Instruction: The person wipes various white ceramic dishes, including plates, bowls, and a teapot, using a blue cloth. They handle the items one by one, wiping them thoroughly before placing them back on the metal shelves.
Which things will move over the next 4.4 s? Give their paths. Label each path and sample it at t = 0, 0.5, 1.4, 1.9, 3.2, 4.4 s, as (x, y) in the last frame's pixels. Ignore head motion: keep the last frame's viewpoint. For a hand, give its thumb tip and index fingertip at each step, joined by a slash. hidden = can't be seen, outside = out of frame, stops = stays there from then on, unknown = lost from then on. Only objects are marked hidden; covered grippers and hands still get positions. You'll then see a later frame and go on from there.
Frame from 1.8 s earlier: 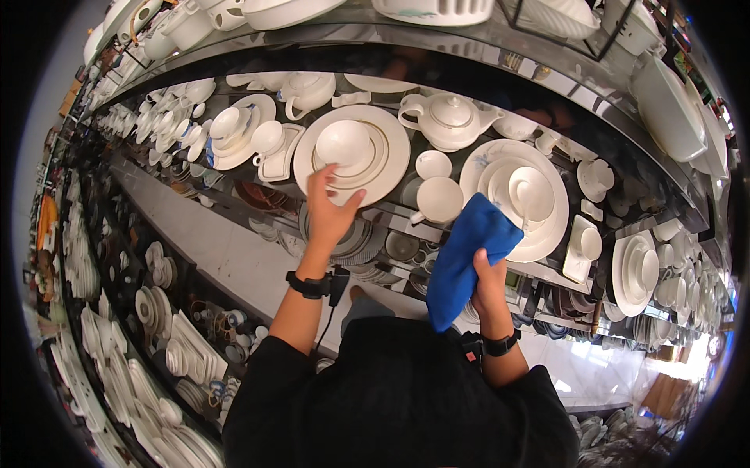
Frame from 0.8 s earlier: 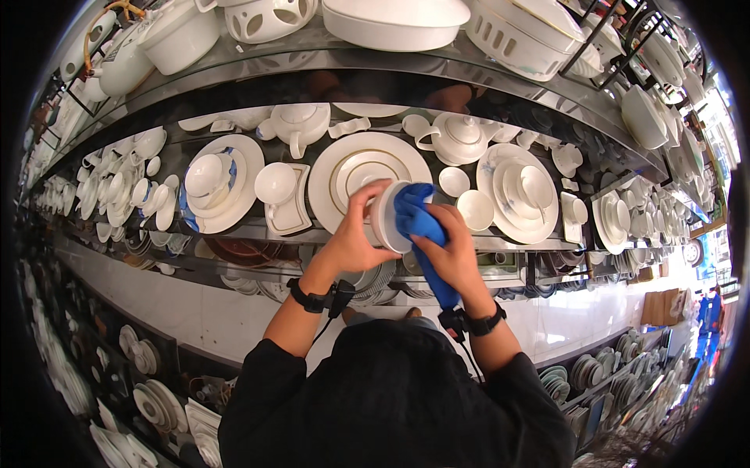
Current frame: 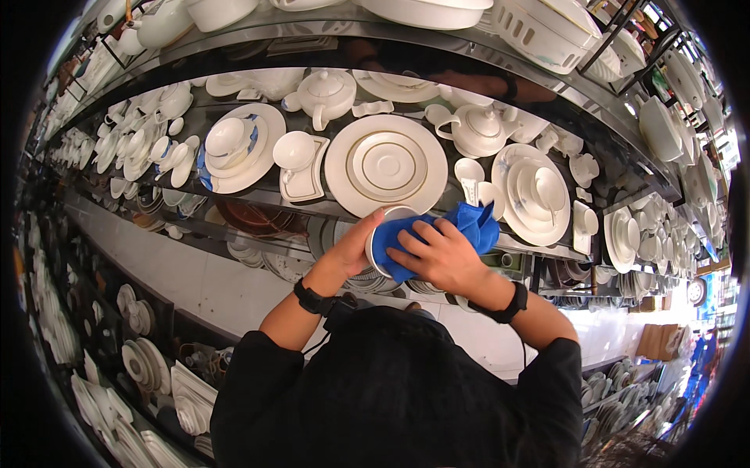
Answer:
blue cloth: (422, 238) (412, 264) (399, 247) (411, 230) (438, 224) (514, 233)
small white bowl: (390, 240) (390, 234) (393, 281) (395, 265) (418, 239) (490, 196)
left hand: (382, 210)/(407, 210) (397, 249)/(393, 209) (405, 297)/(377, 211) (397, 278)/(396, 229) (393, 251)/(391, 220) (463, 198)/(464, 194)
right hand: (416, 263)/(393, 248) (415, 276)/(395, 249) (410, 257)/(406, 228) (419, 241)/(423, 215) (437, 230)/(455, 207) (522, 238)/(512, 214)

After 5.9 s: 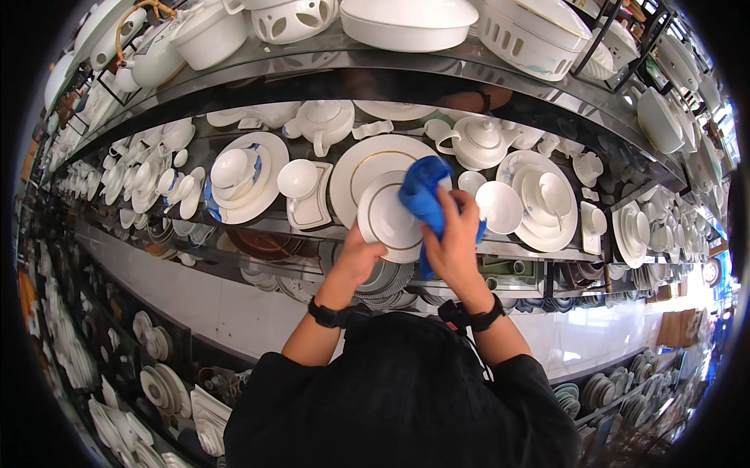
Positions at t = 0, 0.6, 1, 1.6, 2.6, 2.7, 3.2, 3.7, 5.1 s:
blue cloth: (427, 199) (393, 223) (378, 240) (378, 246) (418, 291) (425, 288) (422, 268) (380, 256) (490, 262)
gold-rimmed saucer: (395, 216) (385, 249) (382, 253) (367, 270) (391, 280) (389, 279) (357, 270) (361, 276) (437, 251)
left hand: (382, 250)/(378, 203) (378, 274)/(377, 220) (363, 259)/(369, 233) (353, 299)/(351, 241) (367, 292)/(382, 269) (368, 294)/(358, 253) (361, 312)/(358, 269) (376, 305)/(380, 263) (385, 259)/(413, 231)
right hand: (428, 226)/(442, 189) (405, 244)/(390, 218) (391, 262)/(370, 226) (396, 262)/(370, 230) (430, 256)/(402, 246) (428, 263)/(404, 247) (420, 252)/(423, 235) (386, 278)/(372, 246) (476, 256)/(482, 227)

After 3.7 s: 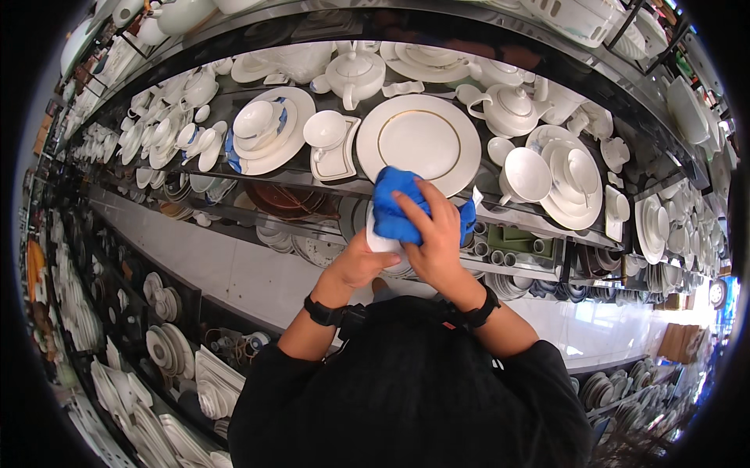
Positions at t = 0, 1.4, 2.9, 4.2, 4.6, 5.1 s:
blue cloth: (404, 208) (516, 225) (561, 225) (445, 152) (456, 143) (404, 122)
gold-rimmed saucer: (383, 228) (468, 203) (529, 170) stops
left hand: (396, 261)/(403, 219) (409, 212)/(441, 183) (491, 175)/(487, 165) (400, 194)/(400, 190) (406, 196)/(404, 188) (405, 196)/(407, 187)
right hand: (408, 233)/(398, 197) (503, 217)/(510, 189) (574, 218)/(567, 201) (452, 164)/(455, 138) (455, 147)/(466, 118) (407, 125)/(408, 100)

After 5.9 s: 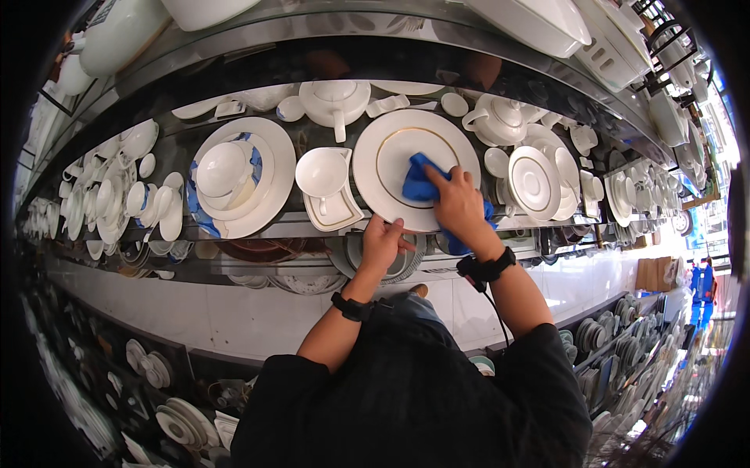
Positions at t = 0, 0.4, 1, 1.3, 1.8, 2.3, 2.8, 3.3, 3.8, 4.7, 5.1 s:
blue cloth: (428, 185) (414, 153) (437, 229) (561, 256) (563, 233) (564, 231) (467, 210) (468, 209) (562, 237) (494, 212) (467, 201)
small white bowl: hidden hidden hidden hidden hidden hidden (531, 186) (531, 186) (531, 186) (449, 167) (425, 160)
gold-rimmed saucer: (533, 183) (533, 183) (533, 183) (533, 183) (533, 183) (513, 180) (416, 171) (423, 171) stops
left hand: (400, 219)/(400, 211) (403, 222)/(402, 212) (395, 218)/(396, 215) (377, 229)/(379, 233) (486, 187)/(476, 169) (468, 193)/(458, 166) (376, 187)/(366, 166) (382, 179)/(364, 158) (499, 216)/(505, 174) (431, 202)/(427, 181) (410, 193)/(405, 173)
right hand: (443, 196)/(428, 169) (418, 157)/(408, 134) (451, 245)/(435, 205) (569, 265)/(560, 226) (575, 226)/(556, 211) (576, 233)/(555, 205) (476, 198)/(461, 189) (475, 199)/(461, 190) (573, 235)/(557, 217) (504, 204)/(485, 187) (477, 191)/(458, 177)

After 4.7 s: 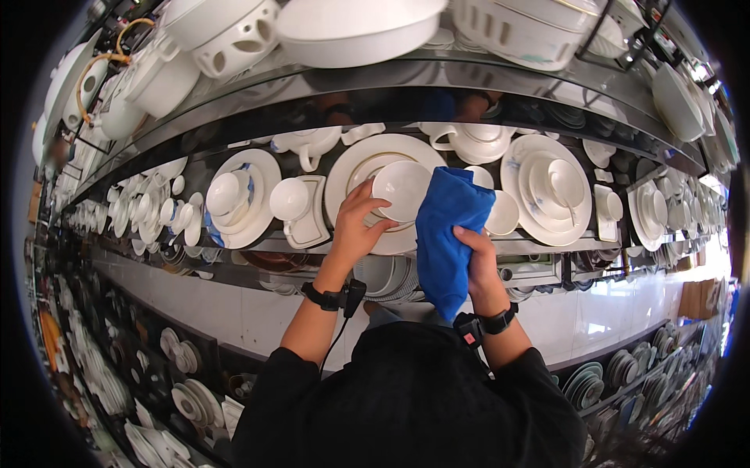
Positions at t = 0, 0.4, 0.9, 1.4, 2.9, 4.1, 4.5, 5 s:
blue cloth: (449, 238) (426, 225) (456, 241) (388, 267) (321, 307) (332, 315) (279, 285) (286, 273)
small white bowl: (402, 191) (385, 185) stops
gold-banded white cup: (288, 199) (288, 199) (288, 199) (290, 199) (274, 276) (264, 302) (254, 316) (276, 308)
left hand: (393, 226)/(386, 205) (379, 216)/(372, 197) (352, 247)/(344, 230) (315, 217)/(278, 182) (303, 290)/(291, 247) (288, 320)/(278, 277) (283, 337)/(252, 261) (293, 322)/(268, 251)
right hand: (455, 228)/(444, 210) (431, 214)/(421, 200) (463, 234)/(450, 214) (388, 257)/(389, 240) (313, 311)/(301, 271) (338, 327)/(319, 291) (300, 328)/(274, 280) (295, 293)/(281, 270)

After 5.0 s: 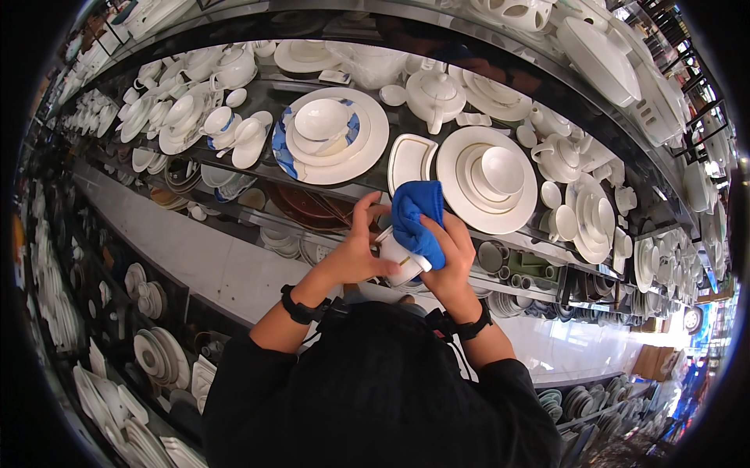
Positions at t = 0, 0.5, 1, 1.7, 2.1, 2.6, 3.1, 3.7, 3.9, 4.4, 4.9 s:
blue cloth: (418, 221) (429, 219) (429, 219) (430, 254) (474, 259) (538, 208) (531, 204) (533, 207) (538, 225) (445, 219) (443, 220)
gold-banded white cup: (401, 257) (420, 263) (407, 248) (422, 242) (427, 199) (508, 158) (502, 163) (508, 166) stops
left hand: (403, 277)/(381, 195) (414, 303)/(413, 223) (431, 279)/(400, 215) (408, 255)/(404, 209) (408, 193)/(411, 176) (493, 150)/(493, 152) (488, 156)/(484, 151) (471, 147)/(464, 134) (394, 174)/(383, 164) (391, 187)/(377, 186) (396, 192)/(399, 178)
right hand: (414, 246)/(423, 216) (415, 245)/(420, 225) (427, 244)/(434, 212) (419, 251)/(419, 227) (473, 264)/(473, 231) (548, 206)/(537, 184) (539, 198)/(530, 182) (539, 201)/(535, 185) (541, 228)/(540, 201) (440, 222)/(447, 196) (436, 221)/(446, 195)

